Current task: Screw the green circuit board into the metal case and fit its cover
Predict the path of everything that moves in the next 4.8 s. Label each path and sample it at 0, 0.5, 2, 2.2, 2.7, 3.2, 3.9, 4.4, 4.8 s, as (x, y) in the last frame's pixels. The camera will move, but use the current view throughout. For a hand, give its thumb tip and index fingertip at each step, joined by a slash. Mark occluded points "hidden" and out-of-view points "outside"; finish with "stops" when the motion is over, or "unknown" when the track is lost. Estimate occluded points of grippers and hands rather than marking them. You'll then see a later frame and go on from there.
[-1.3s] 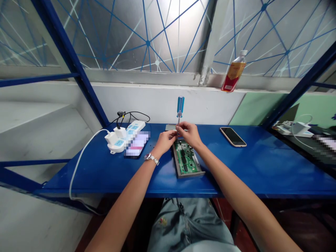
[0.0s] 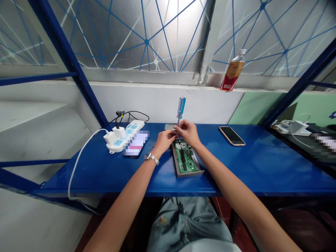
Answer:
blue-handled screwdriver: (180, 114) (178, 113) (180, 114) (181, 112) (202, 114) (204, 116) (226, 135) (229, 139) (230, 139)
left hand: (177, 136)/(177, 137) (176, 136)/(179, 135) (177, 136)/(178, 135) (176, 135)/(177, 134) (175, 135)/(174, 135) (174, 134)/(175, 133) (176, 147)/(177, 149) (154, 146)/(156, 144) (153, 145)/(152, 147)
right hand: (175, 127)/(178, 128) (175, 127)/(173, 123) (176, 126)/(178, 129) (177, 125)/(176, 126) (193, 116)/(193, 118) (194, 117)/(196, 121) (211, 134)/(211, 138) (216, 138)/(215, 143) (215, 140)/(215, 144)

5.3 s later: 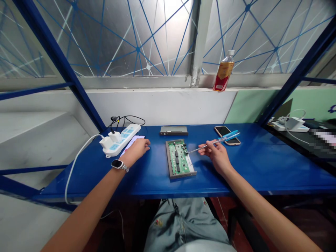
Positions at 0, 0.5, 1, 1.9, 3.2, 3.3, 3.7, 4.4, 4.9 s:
blue-handled screwdriver: (220, 140) (222, 140) (238, 138) (197, 111) (179, 118) stops
metal case with green circuit board: (180, 158) (181, 159) (184, 154) (184, 161) stops
left hand: (148, 147)/(150, 148) (171, 168)/(173, 165) (196, 162)/(188, 162) (175, 141)/(175, 143) (179, 140)/(181, 140) stops
right hand: (206, 141)/(208, 145) (208, 141)/(208, 144) (222, 136)/(222, 139) (188, 118)/(187, 121) (174, 127)/(175, 127) (174, 125)/(181, 126) (175, 119)/(183, 125) (176, 121)/(180, 124) (175, 119)/(183, 125)

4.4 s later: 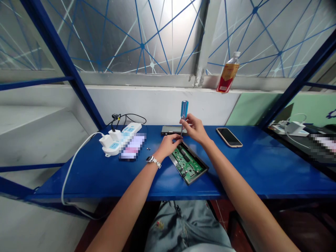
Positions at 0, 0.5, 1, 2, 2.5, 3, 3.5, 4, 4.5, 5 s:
right hand: (181, 121)/(184, 124) (179, 119)/(187, 125) (179, 120)/(186, 122) (180, 121)/(183, 124) (179, 125)/(181, 121) (179, 128)/(178, 129) (179, 129)/(181, 131) (179, 129)/(182, 131) (180, 129)/(179, 127) (180, 129)/(179, 130)

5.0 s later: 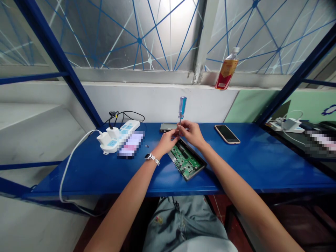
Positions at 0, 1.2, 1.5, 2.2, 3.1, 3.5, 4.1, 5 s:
blue-handled screwdriver: (181, 114) (182, 112) (181, 113) (182, 113) (203, 111) (206, 114) (212, 120) (213, 123)
left hand: (180, 137)/(182, 134) (180, 137)/(182, 135) (179, 137)/(183, 134) (179, 137)/(183, 134) (178, 136)/(177, 134) (176, 132)/(176, 133) (178, 133)/(178, 135) (150, 146)/(151, 147)
right hand: (179, 127)/(177, 127) (179, 126)/(178, 127) (179, 127)/(176, 127) (180, 126)/(177, 125) (193, 117)/(192, 118) (195, 117)/(196, 119) (199, 120)/(201, 123) (200, 125)/(203, 128)

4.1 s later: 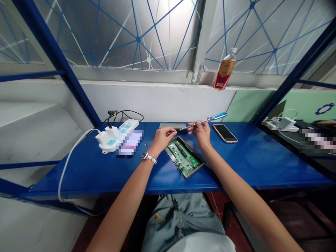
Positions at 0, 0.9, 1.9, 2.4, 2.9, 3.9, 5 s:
blue-handled screwdriver: (210, 119) (211, 123) (199, 119) (176, 110) (178, 113) (174, 114) (175, 114)
left hand: (176, 132)/(177, 134) (148, 145)/(150, 146) (173, 139)/(176, 140) (172, 137)/(175, 136) (173, 137)/(175, 137) stops
right hand: (197, 119)/(200, 123) (198, 124)/(201, 127) (189, 126)/(190, 128) (171, 121)/(171, 124) (172, 124)/(173, 126) (168, 116)/(180, 122) (170, 118)/(180, 123)

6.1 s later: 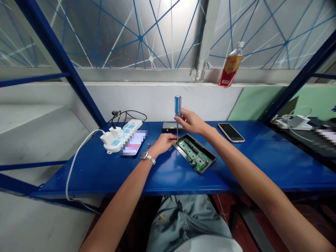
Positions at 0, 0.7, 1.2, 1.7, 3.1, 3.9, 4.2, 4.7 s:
left hand: (176, 141)/(180, 140) (178, 136)/(180, 136) stops
right hand: (174, 119)/(179, 121) (172, 116)/(185, 122) (175, 116)/(181, 120) (174, 117)/(183, 119) (176, 123)/(179, 124) (175, 125)/(175, 126) (175, 128)/(179, 129) (175, 128)/(176, 128)

